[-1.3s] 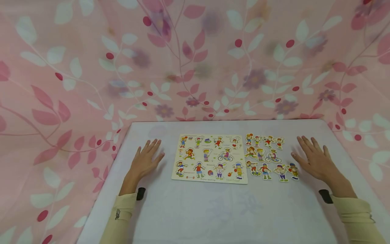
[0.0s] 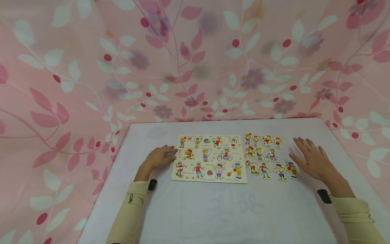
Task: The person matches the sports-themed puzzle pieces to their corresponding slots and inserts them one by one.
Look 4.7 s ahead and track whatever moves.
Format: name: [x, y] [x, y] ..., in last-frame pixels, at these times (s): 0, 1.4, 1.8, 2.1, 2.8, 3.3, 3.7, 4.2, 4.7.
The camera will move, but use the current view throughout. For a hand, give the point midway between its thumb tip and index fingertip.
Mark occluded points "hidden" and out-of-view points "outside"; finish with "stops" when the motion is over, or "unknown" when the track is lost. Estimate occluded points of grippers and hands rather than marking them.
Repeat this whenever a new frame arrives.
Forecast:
basketball player puzzle piece: [249, 139] [249, 139] [249, 139] [248, 138] [240, 137] [214, 140] [193, 141] [182, 142] [182, 142]
right hand: [292, 147] [256, 136] [249, 139] [247, 140] [239, 137] [213, 140] [191, 141] [180, 142] [184, 139]

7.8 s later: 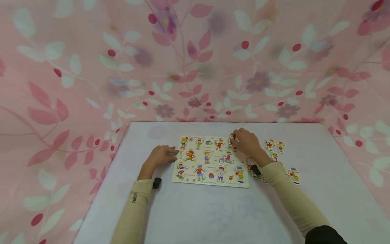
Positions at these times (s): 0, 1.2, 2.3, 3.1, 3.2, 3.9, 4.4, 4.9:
green-shirted child puzzle piece: [232, 140] [199, 143] stops
soccer player puzzle piece: [270, 144] [270, 144] [270, 144] hidden hidden [270, 145] [271, 144] [262, 142]
right hand: [231, 140] [198, 144] [215, 145] [256, 145] [260, 144] [271, 145] [270, 145] [263, 142]

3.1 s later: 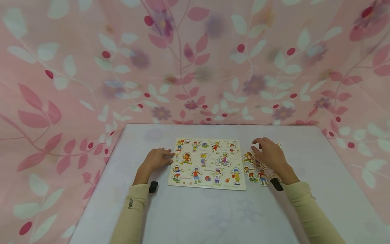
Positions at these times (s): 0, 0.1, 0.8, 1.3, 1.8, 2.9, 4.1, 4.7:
soccer player puzzle piece: hidden hidden [266, 147] [267, 146] [259, 144] [223, 144] [215, 147] [215, 146]
right hand: [252, 147] [257, 146] [267, 147] [266, 147] [260, 144] [223, 144] [216, 146] [225, 145]

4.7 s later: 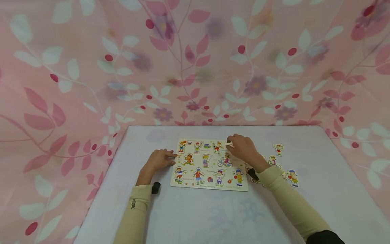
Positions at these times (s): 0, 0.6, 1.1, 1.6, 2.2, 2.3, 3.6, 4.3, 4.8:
red-skirted girl puzzle piece: [278, 149] [278, 149] [278, 148] [277, 147] [279, 148] [279, 148] [249, 147] [234, 148] [234, 148]
right hand: [227, 146] [243, 148] [260, 149] [274, 149] [279, 150] [279, 150] [248, 148] [234, 148] [234, 149]

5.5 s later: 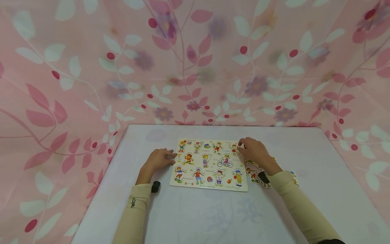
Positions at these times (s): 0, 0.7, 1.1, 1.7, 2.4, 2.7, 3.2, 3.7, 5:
running child puzzle piece: [250, 159] [250, 159] [250, 159] [250, 158] [250, 157] [248, 155] [231, 155] [207, 157] [188, 159]
right hand: [238, 149] [246, 152] [251, 156] [252, 161] [253, 159] [250, 157] [230, 158] [208, 158] [189, 160]

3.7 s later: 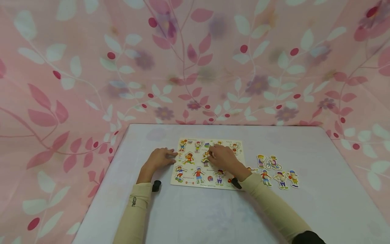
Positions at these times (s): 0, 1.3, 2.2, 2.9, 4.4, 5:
running child puzzle piece: [207, 157] [188, 158] stops
right hand: [208, 157] [189, 159] [203, 159] [224, 163] [261, 162] [260, 162]

